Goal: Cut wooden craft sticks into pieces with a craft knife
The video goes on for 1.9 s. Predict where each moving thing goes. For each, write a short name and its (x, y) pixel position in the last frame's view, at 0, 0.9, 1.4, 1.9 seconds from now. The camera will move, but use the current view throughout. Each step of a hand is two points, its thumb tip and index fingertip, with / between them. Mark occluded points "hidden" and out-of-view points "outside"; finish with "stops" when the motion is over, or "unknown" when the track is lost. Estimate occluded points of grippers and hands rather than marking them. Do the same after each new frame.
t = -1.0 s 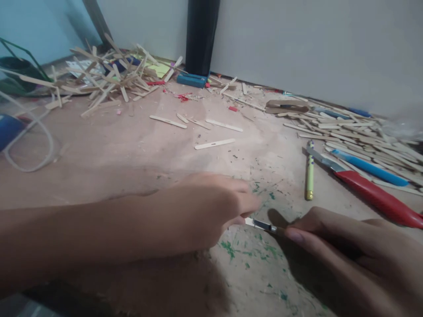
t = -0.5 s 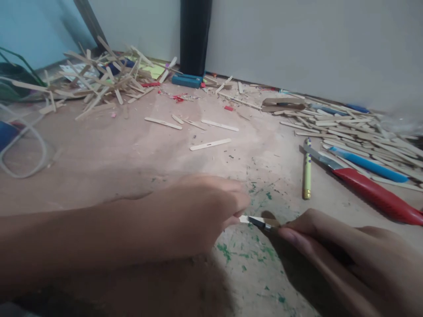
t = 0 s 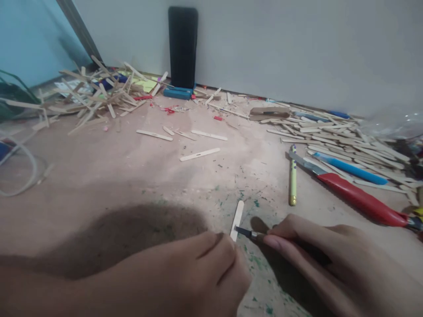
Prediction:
craft knife with wooden handle: (262, 239) (259, 236) (258, 236) (266, 223)
left hand: (229, 282)/(226, 277) (229, 286)/(199, 304) (231, 297)/(214, 288) (218, 291)/(213, 283)
right hand: (262, 234)/(285, 266) (262, 232)/(273, 259) (260, 233)/(287, 266) (262, 211)/(276, 249)

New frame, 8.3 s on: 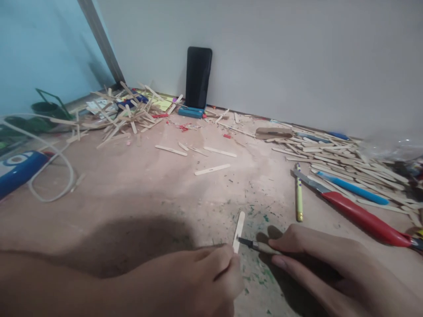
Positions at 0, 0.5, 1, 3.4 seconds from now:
craft knife with wooden handle: (266, 249) (262, 248) (257, 248) hidden
notched wooden craft stick: (238, 237) (235, 236) (229, 233) (232, 261)
left hand: (229, 307)/(216, 308) (218, 310)/outside (219, 304)/(208, 304) (226, 313)/(258, 237)

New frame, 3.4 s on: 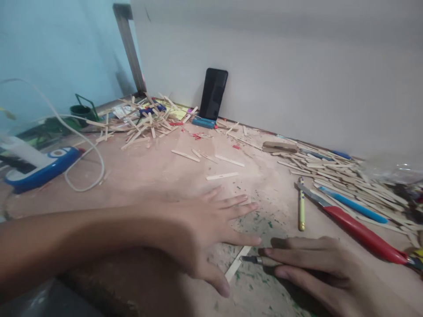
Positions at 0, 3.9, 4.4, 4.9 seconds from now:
notched wooden craft stick: (238, 261) (244, 264) stops

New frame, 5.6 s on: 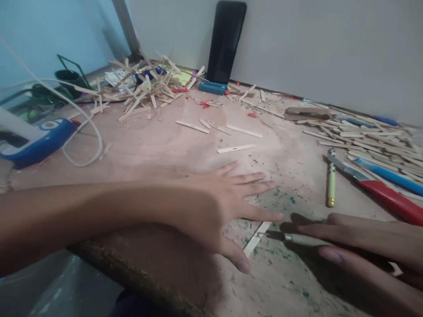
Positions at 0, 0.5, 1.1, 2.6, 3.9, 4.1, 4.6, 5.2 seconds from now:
craft knife with wooden handle: (304, 240) (289, 242) (289, 242) hidden (292, 240) (289, 241) (288, 238) (288, 235)
left hand: (244, 273)/(284, 219) (243, 272)/(285, 219) (244, 273)/(284, 220) (240, 267)/(277, 219) (244, 270)/(283, 218) (241, 272)/(283, 219) (241, 268)/(284, 220) (233, 223)/(252, 220)
right hand: (315, 247)/(289, 230) (313, 253)/(272, 237) (306, 249)/(270, 230) unknown

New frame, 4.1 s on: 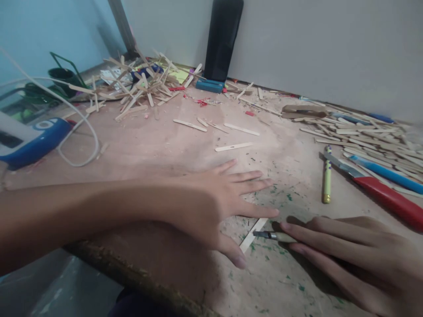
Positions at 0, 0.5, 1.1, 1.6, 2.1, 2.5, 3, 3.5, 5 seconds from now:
notched wooden craft stick: (253, 234) (253, 234) (256, 233) (262, 237) (261, 236) (261, 236) (261, 232) stops
left hand: (239, 268)/(280, 216) (239, 265)/(281, 217) (231, 221)/(250, 217) (239, 218)/(233, 235) (236, 216)/(231, 236) (232, 213)/(231, 235) (231, 214)/(230, 234) (234, 215)/(231, 233) (230, 214)/(228, 233)

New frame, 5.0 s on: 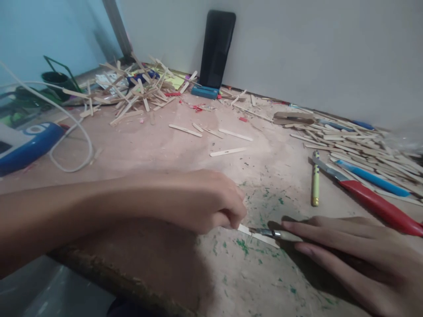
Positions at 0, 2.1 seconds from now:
left hand: (225, 219)/(223, 238) (230, 226)/(228, 243)

